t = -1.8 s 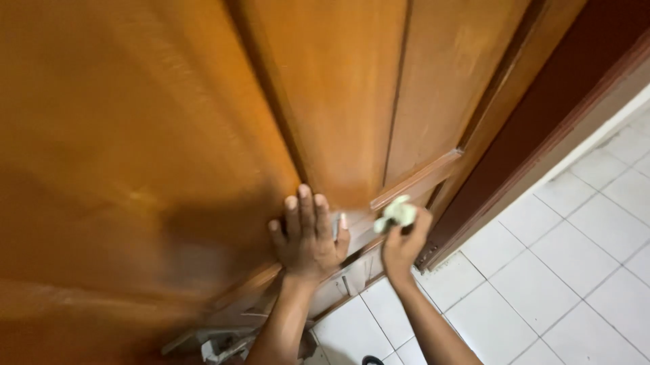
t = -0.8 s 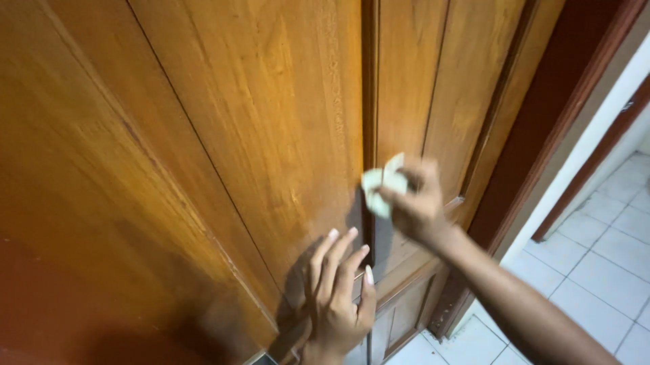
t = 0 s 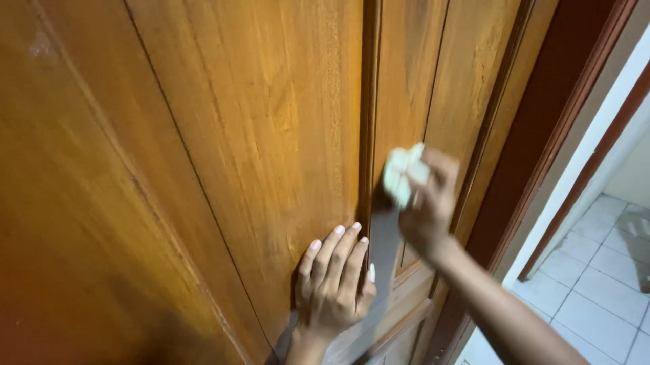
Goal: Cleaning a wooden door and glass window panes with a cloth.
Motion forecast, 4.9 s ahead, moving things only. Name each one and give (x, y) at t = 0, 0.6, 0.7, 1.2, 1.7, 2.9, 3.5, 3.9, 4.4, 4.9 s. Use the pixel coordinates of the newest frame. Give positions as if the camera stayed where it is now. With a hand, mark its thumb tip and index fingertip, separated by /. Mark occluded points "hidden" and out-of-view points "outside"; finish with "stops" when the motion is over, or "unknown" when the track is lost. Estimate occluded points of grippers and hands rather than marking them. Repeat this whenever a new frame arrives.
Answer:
light green cloth: (403, 173) (398, 236) (389, 276) (410, 199) (388, 142) (368, 223) (379, 216) (399, 184) (393, 227) (421, 252)
left hand: (370, 267)/(362, 238) (371, 257)/(359, 237) (373, 256)/(359, 235) (378, 251)/(365, 232) (377, 244)/(366, 227) (373, 253)/(342, 214) (363, 244)/(336, 213) (357, 243)/(333, 216) (358, 244)/(342, 218) (359, 245)/(343, 226)
right hand: (389, 180)/(398, 170) (389, 241)/(391, 234) (396, 280)/(386, 270) (411, 207)/(416, 192) (391, 141)/(394, 135) (373, 208)/(364, 212) (392, 207)/(378, 214) (399, 193)/(400, 174) (400, 233)/(397, 213) (425, 263)/(424, 249)

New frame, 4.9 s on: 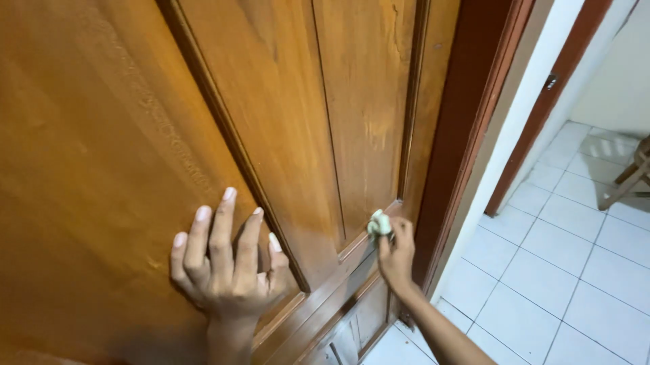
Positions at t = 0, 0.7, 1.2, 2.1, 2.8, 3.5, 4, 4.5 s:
light green cloth: (379, 224) (357, 261) (358, 254) outside outside outside outside outside
left hand: (270, 234)/(256, 211) (272, 230)/(262, 218) (265, 229)/(258, 214) outside outside outside outside outside
right hand: (383, 236)/(382, 221) (367, 265)/(362, 253) (368, 258)/(367, 243) unknown

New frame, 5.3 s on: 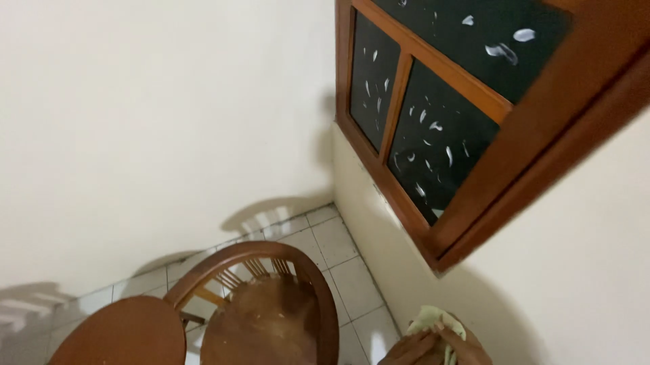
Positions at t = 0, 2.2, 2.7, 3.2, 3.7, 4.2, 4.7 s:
light green cloth: (437, 325) hidden (438, 196) (485, 269) (476, 289) (462, 272) (466, 260)

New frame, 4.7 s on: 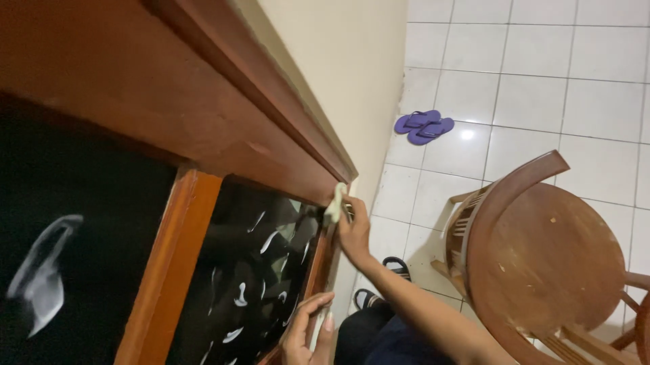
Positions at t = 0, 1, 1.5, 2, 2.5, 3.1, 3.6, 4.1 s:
light green cloth: (337, 204) (345, 201) (353, 200) (364, 196) (351, 186) (337, 186) (331, 188) (341, 205)
left hand: (328, 316)/(327, 298) (333, 304)/(332, 284) (350, 277)/(347, 263) (360, 270)/(356, 256) (365, 282)/(361, 267) (341, 298)/(338, 281) (346, 295)/(343, 280) (343, 291)/(340, 275)
right hand: (340, 210)/(338, 195) (346, 204)/(349, 194) (354, 204)/(357, 194) (366, 199)/(371, 190) (353, 190)/(360, 176) (340, 194)/(344, 177) (334, 202)/(335, 184) (340, 210)/(345, 196)

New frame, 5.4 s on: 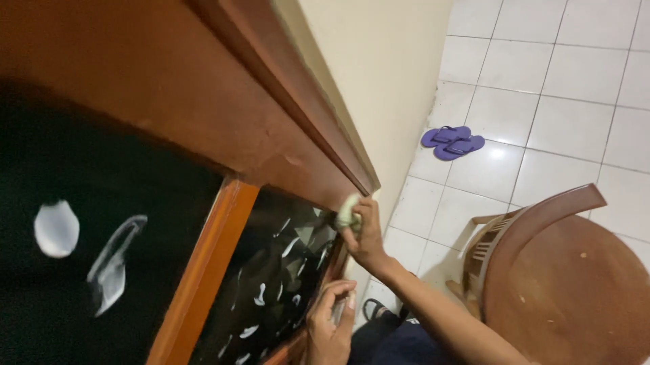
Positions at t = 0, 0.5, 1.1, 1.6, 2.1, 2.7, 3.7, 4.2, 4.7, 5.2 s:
light green cloth: (348, 212) (336, 249) (332, 251) (344, 244) (346, 253) (355, 224) (347, 263) (338, 259) (333, 278) (337, 262)
left hand: (351, 297)/(350, 286) (344, 299)/(342, 286) (350, 297)/(348, 287) (350, 295)/(349, 284) (353, 299)/(351, 288) (357, 301)/(354, 290) (362, 323)/(353, 304) (351, 323)/(348, 310) (351, 323)/(350, 312) (340, 320)/(338, 313)
right hand: (348, 224)/(353, 209) (337, 252)/(345, 235) (335, 253)/(340, 244) (346, 244)/(352, 233) (349, 252)/(353, 241) (357, 223)/(363, 214) (351, 264)/(354, 252) (341, 262)/(345, 248) (337, 270)/(342, 257) (340, 252)/(348, 241)

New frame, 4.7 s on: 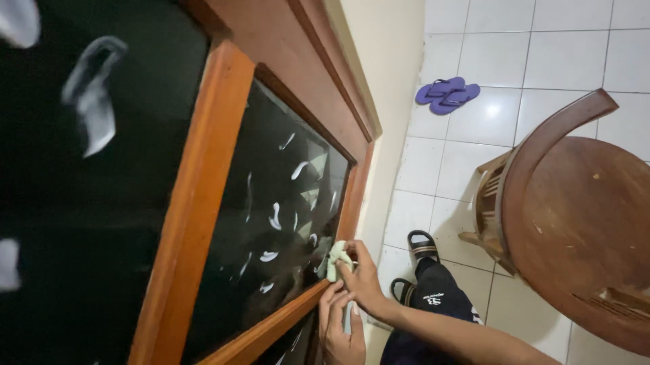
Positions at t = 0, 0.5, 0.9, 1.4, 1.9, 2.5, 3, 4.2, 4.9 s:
light green cloth: (337, 260) (342, 244) (350, 208) (342, 226) (351, 219) (351, 250) (353, 240) (356, 231) (401, 123)
left hand: (353, 307)/(353, 295) (342, 302)/(340, 295) (342, 306)/(341, 298) (331, 308)/(331, 300) (337, 308)/(338, 298) (345, 304)/(346, 297) (348, 310)/(350, 304) (350, 295)/(352, 288) (367, 261)/(370, 254)
right hand: (342, 252)/(348, 239) (346, 235)/(354, 223) (350, 212)/(357, 199) (344, 231)/(352, 220) (352, 224)/(355, 214) (352, 255)/(358, 243) (353, 241)/(360, 233) (360, 227)/(361, 216) (403, 124)/(407, 117)

